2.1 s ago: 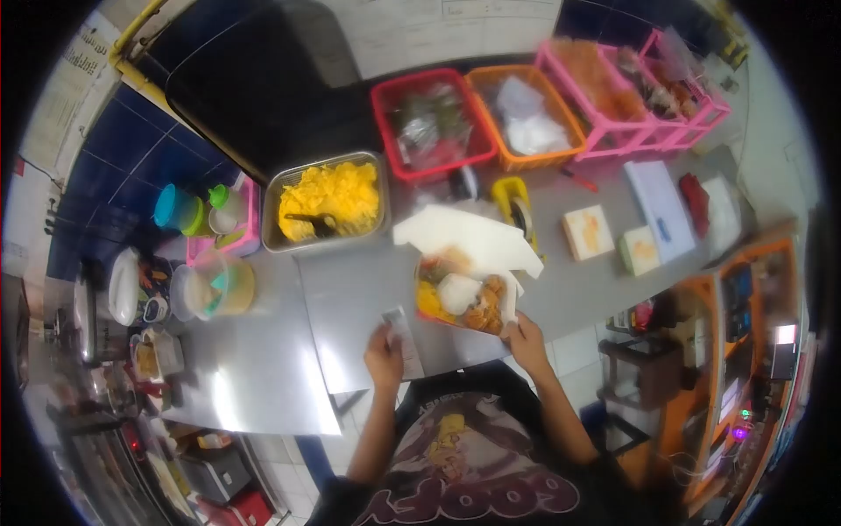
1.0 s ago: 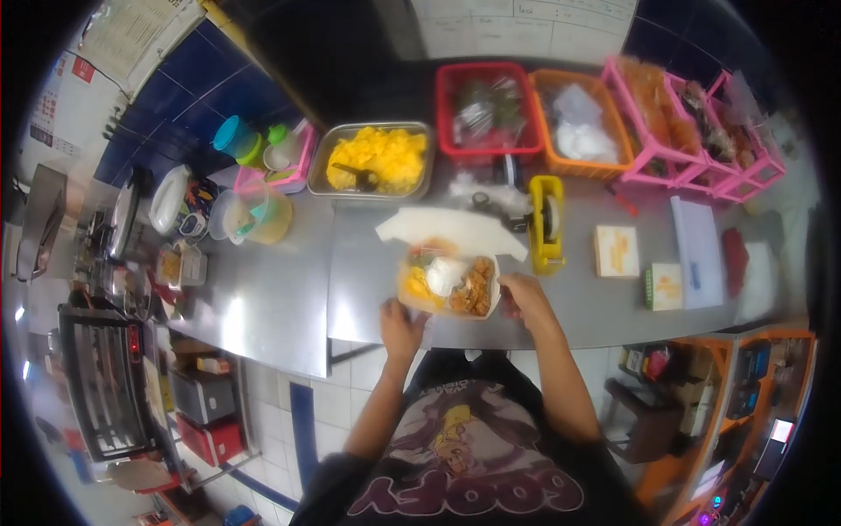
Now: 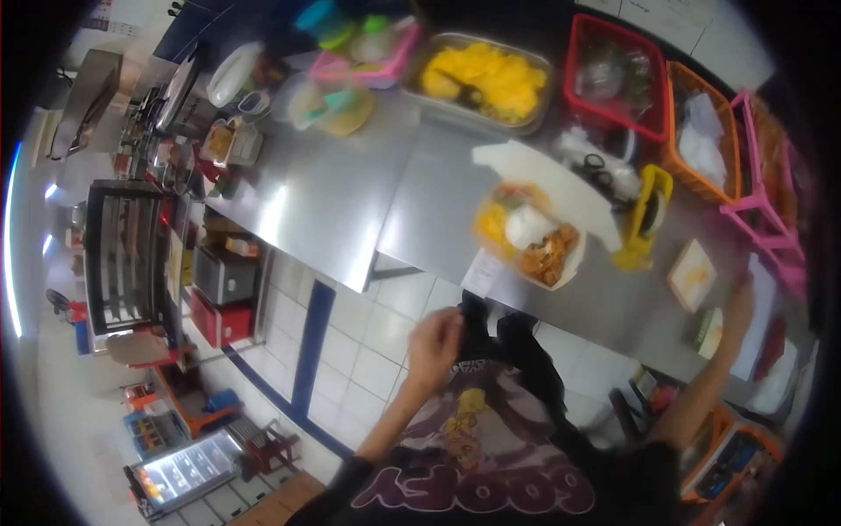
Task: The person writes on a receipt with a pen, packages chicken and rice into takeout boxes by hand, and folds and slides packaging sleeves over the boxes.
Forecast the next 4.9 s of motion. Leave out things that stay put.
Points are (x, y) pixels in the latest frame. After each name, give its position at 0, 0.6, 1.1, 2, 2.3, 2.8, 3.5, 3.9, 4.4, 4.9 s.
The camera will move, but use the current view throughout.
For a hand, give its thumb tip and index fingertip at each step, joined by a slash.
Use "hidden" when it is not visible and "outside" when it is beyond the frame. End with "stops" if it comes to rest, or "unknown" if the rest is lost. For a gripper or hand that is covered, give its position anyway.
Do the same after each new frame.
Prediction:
red pen: (633, 273) (475, 327) (424, 268) (456, 278) (456, 276) (457, 273) (463, 267) (461, 265) (446, 252) (413, 218)
left hand: (457, 320)/(455, 314) (466, 325)/(460, 319) (443, 267)/(442, 266) (476, 275)/(473, 272) (476, 273)/(472, 270) (476, 269)/(471, 266) (483, 265)/(478, 262) (486, 263)/(482, 261) (472, 250)/(468, 250) (428, 215)/(430, 232)
right hand: (736, 276)/(740, 272) (476, 340)/(474, 344) (485, 304)/(491, 279) (489, 307)/(496, 284) (490, 307)/(497, 286) (492, 306)/(496, 286) (491, 305)/(497, 286) stops

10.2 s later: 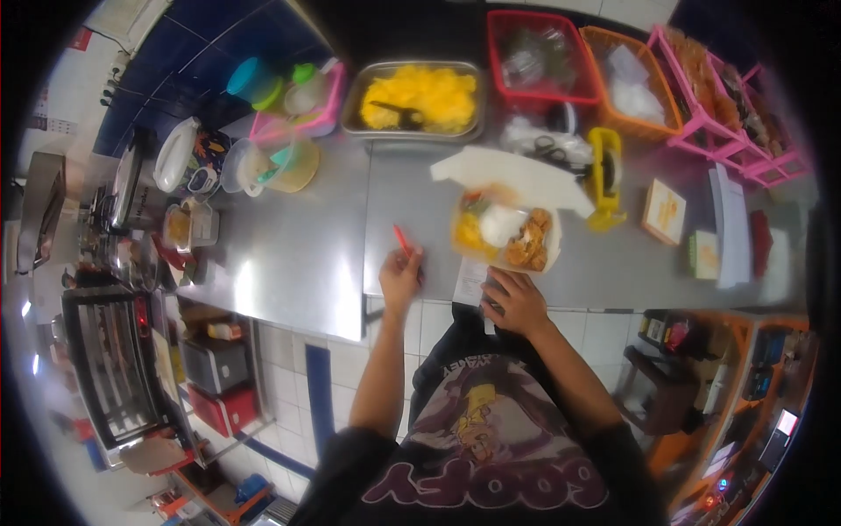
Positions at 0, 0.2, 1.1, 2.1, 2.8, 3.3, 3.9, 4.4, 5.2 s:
red pen: (403, 243) (442, 243) stops
takeout box with rice: hidden hidden (158, 278) (173, 261) (254, 258) (381, 219) (335, 254) hidden hidden
left hand: (419, 247)/(414, 254) (421, 251)/(413, 252) (234, 291)/(237, 288) (186, 266)/(185, 265) (294, 257)/(293, 258) (442, 217)/(434, 223) (400, 292)/(382, 278) (241, 413)/(231, 404) (221, 456)/(226, 455)
right hand: (487, 305)/(488, 289) (485, 306)/(486, 290) (497, 320)/(506, 314) (490, 429)/(503, 427) (525, 389)/(521, 389) (574, 350)/(560, 357) (357, 296)/(359, 317) (220, 403)/(234, 427) (154, 354)/(160, 355)

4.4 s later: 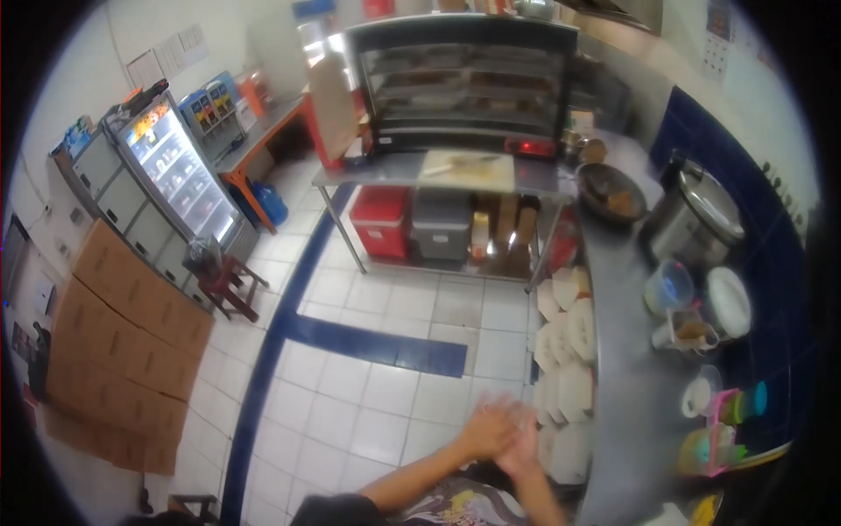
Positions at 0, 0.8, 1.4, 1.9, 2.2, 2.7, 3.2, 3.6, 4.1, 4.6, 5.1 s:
left hand: (514, 434)/(523, 412) (361, 267)/(363, 273) (443, 132)/(444, 135) (487, 146)/(488, 146) (510, 261)/(512, 259) (439, 482)/(440, 482) outside (642, 525)/outside outside outside outside
right hand: (537, 411)/(485, 410) (489, 160)/(488, 168) (476, 121)/(477, 123) (507, 152)/(500, 157) (547, 277)/(544, 264) outside outside outside stops

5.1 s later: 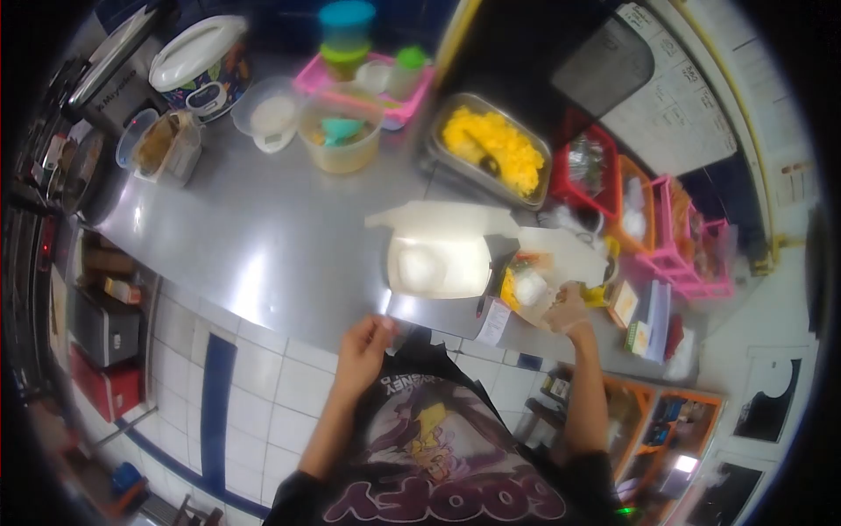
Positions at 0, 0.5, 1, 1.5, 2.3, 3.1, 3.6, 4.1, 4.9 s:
fried chicken: (566, 302) (457, 252) (460, 270) stops
green sauce packet: hidden hidden hidden hidden hidden hidden (577, 147) (603, 218) (418, 249)
left hand: (388, 322)/(396, 327) (408, 300)/(411, 303) (426, 255)/(401, 246) (433, 249)/(410, 247) (404, 296)/(400, 291) (422, 315)/(416, 311) (419, 354)/(417, 352) (562, 266)/(569, 234) (439, 262)/(434, 249)
right hand: (539, 312)/(560, 291) (448, 269)/(453, 238) (549, 310)/(547, 307) (544, 305)/(542, 304) (569, 272)/(565, 267) (601, 176)/(598, 175) (580, 150)/(584, 152) (625, 226)/(621, 227) (592, 396)/(583, 399)

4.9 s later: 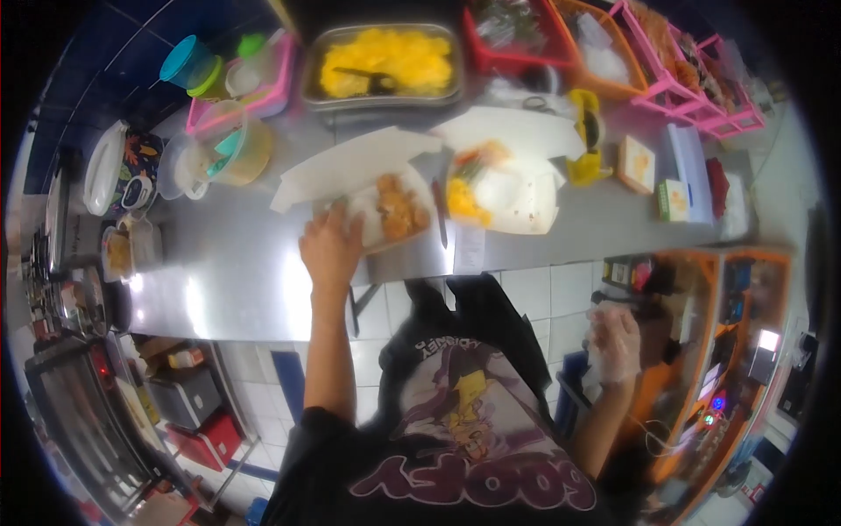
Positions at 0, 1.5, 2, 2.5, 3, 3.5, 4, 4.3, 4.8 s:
red-orange sauce packet: hidden hidden hidden hidden (381, 193) (355, 198) (332, 197) (339, 195) (351, 192)
left hand: (352, 218)/(342, 207) (445, 380)/(437, 381) (431, 344)/(430, 346) (388, 358)/(392, 360) (299, 331)/(300, 328) (282, 329)/(285, 324) (293, 224)/(291, 219) (291, 240)/(291, 234) (293, 267)/(294, 262)
right hand: (613, 308)/(604, 312) (711, 67)/(706, 64) (675, 59)/(672, 56) (710, 55)/(706, 48) (373, 184)/(376, 172) (359, 201)/(358, 195) (349, 206)/(345, 200) (345, 201)/(338, 189) (355, 210)/(349, 198)

